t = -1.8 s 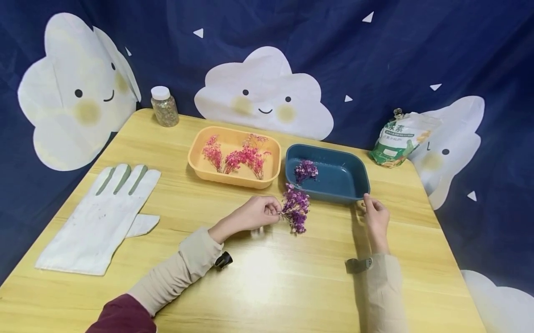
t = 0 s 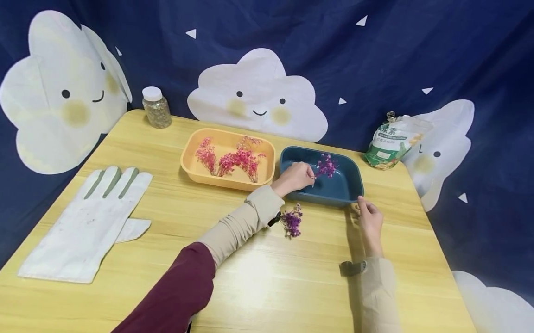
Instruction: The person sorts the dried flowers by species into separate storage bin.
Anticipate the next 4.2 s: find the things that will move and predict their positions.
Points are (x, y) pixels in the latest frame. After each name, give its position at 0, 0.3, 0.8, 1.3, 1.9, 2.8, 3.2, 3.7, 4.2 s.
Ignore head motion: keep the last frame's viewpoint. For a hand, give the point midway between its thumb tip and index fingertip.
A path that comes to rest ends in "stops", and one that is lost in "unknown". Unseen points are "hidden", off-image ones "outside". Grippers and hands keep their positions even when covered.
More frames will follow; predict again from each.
purple dried flower sprig: (326, 166) (316, 179) (317, 180) (317, 180) (317, 180) (317, 180) hidden hidden hidden
purple dried flower sprig: (291, 222) (291, 222) (291, 222) (292, 220) (296, 221) (315, 194) (320, 180) (320, 171) (313, 174)
left hand: (313, 182) (306, 188) (306, 189) (277, 218) (278, 219) (295, 199) (303, 186) (305, 175) (300, 179)

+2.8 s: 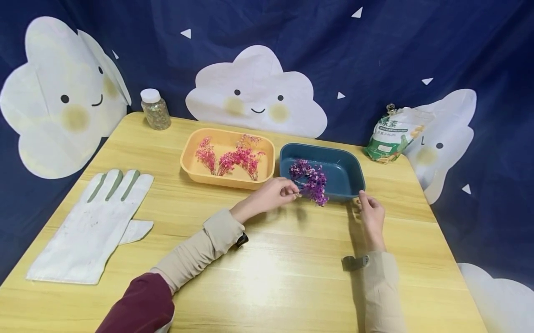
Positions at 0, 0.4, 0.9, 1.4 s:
purple dried flower sprig: (315, 191) (320, 176) (319, 168) (313, 170)
left hand: (295, 196) (302, 182) (304, 171) (300, 176)

